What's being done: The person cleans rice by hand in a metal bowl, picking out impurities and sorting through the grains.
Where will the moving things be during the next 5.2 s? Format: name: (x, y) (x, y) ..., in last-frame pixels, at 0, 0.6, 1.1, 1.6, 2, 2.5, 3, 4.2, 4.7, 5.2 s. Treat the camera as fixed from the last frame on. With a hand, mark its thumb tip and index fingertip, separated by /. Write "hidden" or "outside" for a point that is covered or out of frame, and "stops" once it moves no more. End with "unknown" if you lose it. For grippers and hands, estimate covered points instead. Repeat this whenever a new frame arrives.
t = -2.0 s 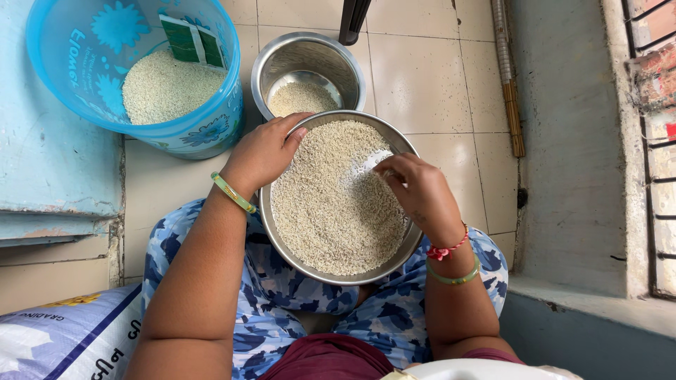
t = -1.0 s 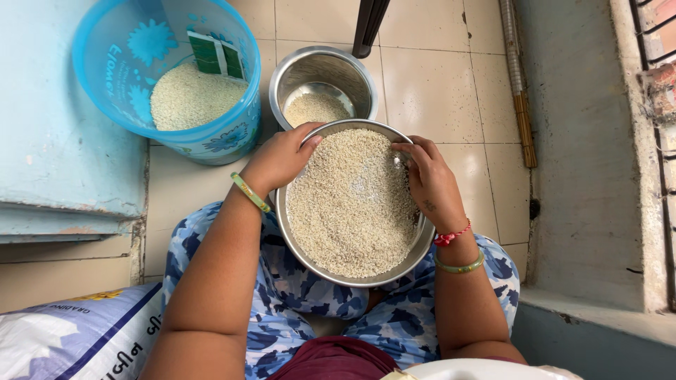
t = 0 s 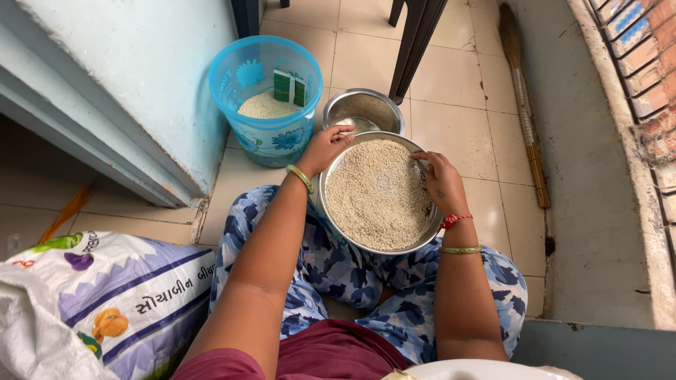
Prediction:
wide steel bowl of rice: (381, 193) (373, 185) (369, 184) stops
left hand: (353, 139)/(354, 130) (321, 160)/(326, 149) (320, 146)/(329, 135) (322, 149)/(325, 129) (334, 154)/(339, 135) (343, 154)/(344, 151) (345, 160)/(345, 156) (372, 169)/(375, 151) (353, 147)/(354, 129) (339, 137)/(339, 123)
right hand: (429, 167)/(413, 152) (428, 168)/(414, 152) (423, 178)/(413, 156) (422, 173)/(410, 151) (422, 169)/(410, 148) (420, 172)/(409, 149) (419, 168)/(408, 148) (381, 169)/(381, 161) (387, 173)/(390, 169) (480, 139)/(485, 128)

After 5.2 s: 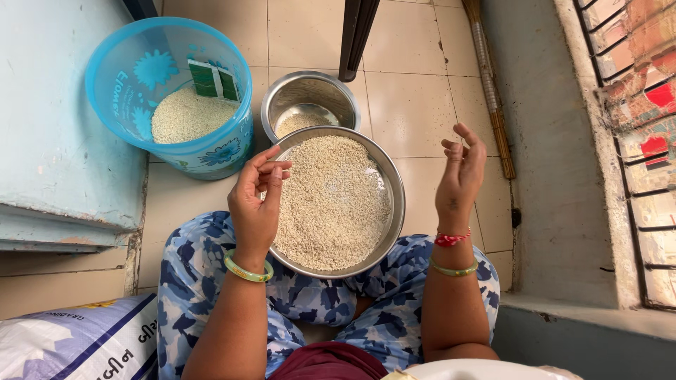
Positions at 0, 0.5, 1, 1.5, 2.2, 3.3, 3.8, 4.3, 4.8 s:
wide steel bowl of rice: (332, 202) (331, 203) (337, 203) (339, 197) (335, 189) stops
white and purple printed sack: (74, 350) (74, 350) (74, 350) (74, 350) (74, 350) outside outside stops
left hand: (281, 168)/(278, 148) (270, 167)/(269, 149) (278, 169)/(265, 151) (278, 170)/(264, 150) outside/(162, 377) (108, 340)/(49, 378) (188, 302)/(128, 299) (286, 305)/(278, 282) (279, 269)/(257, 239)
right hand: (455, 143)/(459, 126) (385, 165)/(385, 159) (390, 166)/(391, 163) (395, 164)/(398, 162) (392, 161)/(396, 158) (391, 160)/(395, 162) (392, 158)/(396, 154) (390, 161)/(396, 159) (389, 160)/(395, 163)

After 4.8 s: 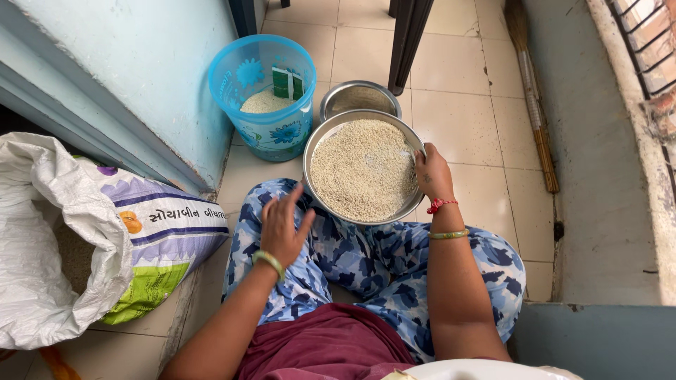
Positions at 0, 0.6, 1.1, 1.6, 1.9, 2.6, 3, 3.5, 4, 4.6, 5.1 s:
left hand: (312, 213)/(300, 189) (315, 187)/(303, 165) (313, 188)/(302, 165) (317, 191)/(305, 166) (315, 189)/(306, 169) (210, 303)/(181, 286) (196, 284)/(181, 297) (271, 107)/(280, 95) (297, 128)/(304, 126) (333, 138)/(326, 130) (335, 139)/(325, 130)
right hand: (415, 147)/(422, 153) (413, 147)/(418, 153) (413, 146)/(413, 130) (405, 151)/(400, 136) (393, 169)/(378, 162) (407, 166)/(395, 153) (412, 167)/(400, 154) (419, 156)/(411, 142) (408, 145)/(400, 135) (400, 147)/(390, 129) (400, 152)/(390, 127)

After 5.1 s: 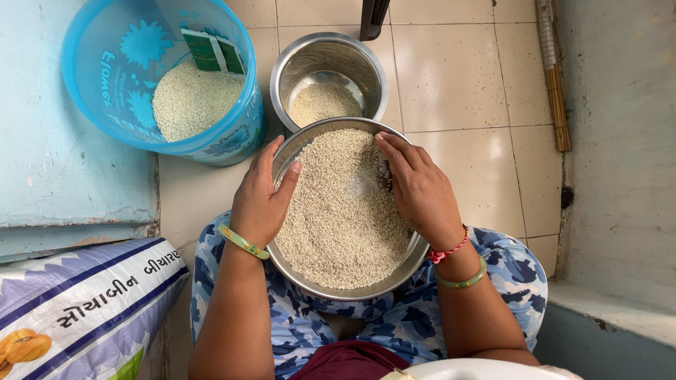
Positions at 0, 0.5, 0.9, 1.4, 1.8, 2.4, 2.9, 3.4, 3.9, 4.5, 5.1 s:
left hand: (298, 163)/(279, 139) (289, 157)/(276, 135) (291, 159)/(282, 138) (291, 158)/(280, 136) (292, 159)/(280, 137) (293, 159)/(280, 136) (294, 159)/(282, 133) (296, 160)/(281, 132) (284, 164)/(293, 135) stops
right hand: (395, 169)/(377, 135) (393, 194)/(364, 189) (407, 177)/(398, 164) (364, 235)/(349, 228) (395, 210)/(379, 200) (398, 184)/(389, 177) (397, 179)/(387, 167) (365, 247)/(330, 242) (398, 179)/(374, 158) (365, 212)/(356, 206) (406, 174)/(391, 164)

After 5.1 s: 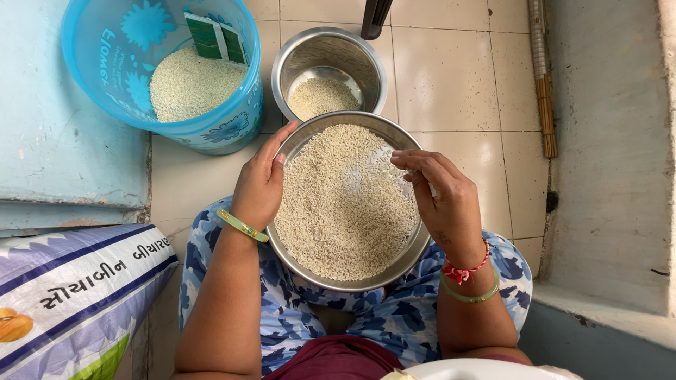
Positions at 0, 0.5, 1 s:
right hand: (411, 171)/(397, 160) (399, 181)/(390, 174) (377, 203)/(361, 186)

